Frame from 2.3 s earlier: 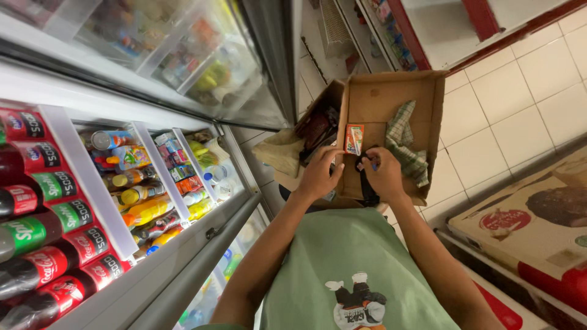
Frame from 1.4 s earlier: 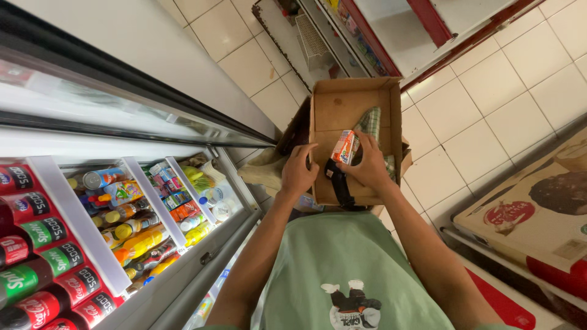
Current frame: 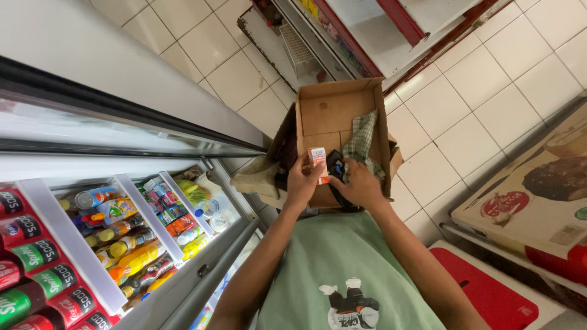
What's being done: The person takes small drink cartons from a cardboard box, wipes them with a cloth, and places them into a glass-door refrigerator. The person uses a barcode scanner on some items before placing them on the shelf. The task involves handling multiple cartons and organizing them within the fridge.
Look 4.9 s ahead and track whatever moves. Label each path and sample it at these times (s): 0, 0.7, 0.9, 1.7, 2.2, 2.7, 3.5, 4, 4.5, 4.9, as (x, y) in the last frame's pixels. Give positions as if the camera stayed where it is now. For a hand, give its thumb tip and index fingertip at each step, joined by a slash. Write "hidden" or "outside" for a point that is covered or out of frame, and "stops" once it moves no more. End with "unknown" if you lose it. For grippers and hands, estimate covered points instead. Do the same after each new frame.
small orange drink carton: (318, 164) (323, 154) (325, 154) (277, 185) (5, 250) outside outside hidden hidden hidden
black barcode scanner: (337, 167) (351, 172) (353, 171) hidden hidden hidden hidden hidden hidden (346, 180)
large cardboard box of snacks: (283, 165) (283, 165) (283, 165) (283, 165) (283, 165) (283, 165) (283, 165) (283, 165) (301, 194) (302, 191)
glass refrigerator door: (124, 119) (124, 119) (124, 119) (124, 119) (124, 119) (124, 119) (124, 119) (124, 119) (163, 146) (147, 199)
left hand: (323, 164)/(314, 152) (329, 161)/(316, 146) (332, 163)/(318, 148) (279, 204)/(247, 172) outside outside (112, 212)/(87, 205) (271, 179)/(251, 170) (278, 185)/(263, 177) (289, 197)/(271, 186)
right hand: (331, 180)/(347, 157) (342, 187)/(341, 185) (344, 186)/(344, 181) (287, 199)/(279, 169) (24, 302)/outside outside (142, 205)/(150, 191) (253, 157)/(250, 121) (249, 164)/(249, 129) (234, 221)/(230, 185)

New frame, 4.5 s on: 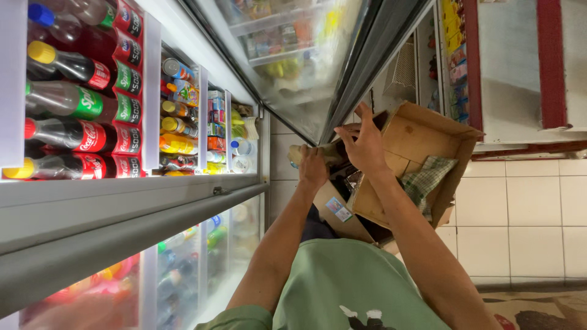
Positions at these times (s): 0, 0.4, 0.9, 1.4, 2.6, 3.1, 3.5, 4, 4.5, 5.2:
black barcode scanner: hidden (394, 202) (394, 202) (387, 195) (412, 196) outside outside outside outside outside
green checkered cloth: (425, 182) (425, 182) (425, 182) (425, 182) (438, 199) (572, 229) (586, 213) (586, 170) (559, 124) (555, 167)
shallow cardboard tray: (415, 170) (415, 170) (415, 170) (415, 170) (418, 180) (504, 151) (568, 145) (567, 104) (562, 77) (532, 37)
large cardboard box of snacks: (341, 188) (346, 185) (345, 175) (343, 181) (375, 187) stops
glass refrigerator door: (298, 64) (257, 97) (174, 138) (175, 107) stops
left hand: (328, 167)/(321, 152) (331, 183)/(322, 165) (325, 183)/(313, 167) (325, 187)/(315, 171) (370, 210)/(374, 181) (470, 192)/(461, 166) (530, 134)/(519, 118) (569, 163)/(552, 126) (567, 128)/(557, 103) (546, 158)/(551, 132)
right hand: (338, 131)/(359, 102) (294, 166)/(313, 135) (253, 191)/(247, 169) (383, 200)/(392, 193) (420, 221)/(438, 210) outside outside outside outside (580, 206)/outside

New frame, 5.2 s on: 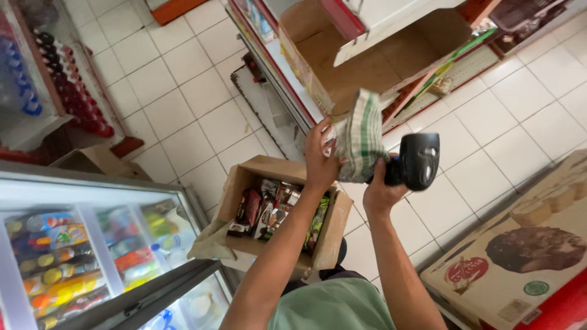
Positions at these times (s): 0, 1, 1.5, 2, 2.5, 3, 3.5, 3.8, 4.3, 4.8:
black barcode scanner: (413, 162) (258, 225) (257, 230) (295, 235) (325, 235) (335, 231) (375, 213) (409, 201) (459, 176) (516, 130)
green checkered cloth: (359, 138) (266, 238) (270, 241) (310, 244) (346, 235) (353, 230) (392, 210) (428, 196) (480, 171) (540, 123)
large cardboard box of snacks: (280, 214) (286, 215) (290, 214) (320, 216) (342, 218) (352, 215) (384, 198) (413, 185) (454, 162) (507, 121)
left hand: (334, 140)/(326, 120) (232, 230)/(220, 209) (230, 234)/(223, 213) (272, 250)/(259, 237) (274, 239)/(288, 227) (289, 213)/(292, 220) (323, 202)/(329, 210) (353, 195)/(358, 200) (398, 174)/(406, 179) (455, 129)/(466, 133)
right hand: (381, 161)/(390, 159) (257, 251)/(271, 233) (268, 264)/(267, 256) (321, 269)/(318, 262) (305, 268)/(326, 266) (302, 257)/(306, 260) (343, 244)/(348, 249) (377, 230)/(382, 232) (433, 207)/(438, 210) (495, 159)/(499, 162)

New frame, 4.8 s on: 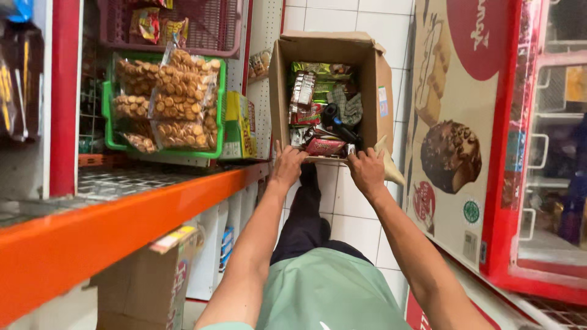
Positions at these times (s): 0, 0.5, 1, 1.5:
black barcode scanner: (337, 124) (339, 17) outside outside
green checkered cloth: (346, 105) (352, 1) outside outside
large cardboard box of snacks: (328, 99) outside outside outside
left hand: (297, 159)/(307, 154) (298, 65)/(306, 60) (298, 27)/(305, 17) outside
right hand: (346, 162)/(352, 160) (350, 60)/(355, 60) (345, 16)/(353, 17) outside

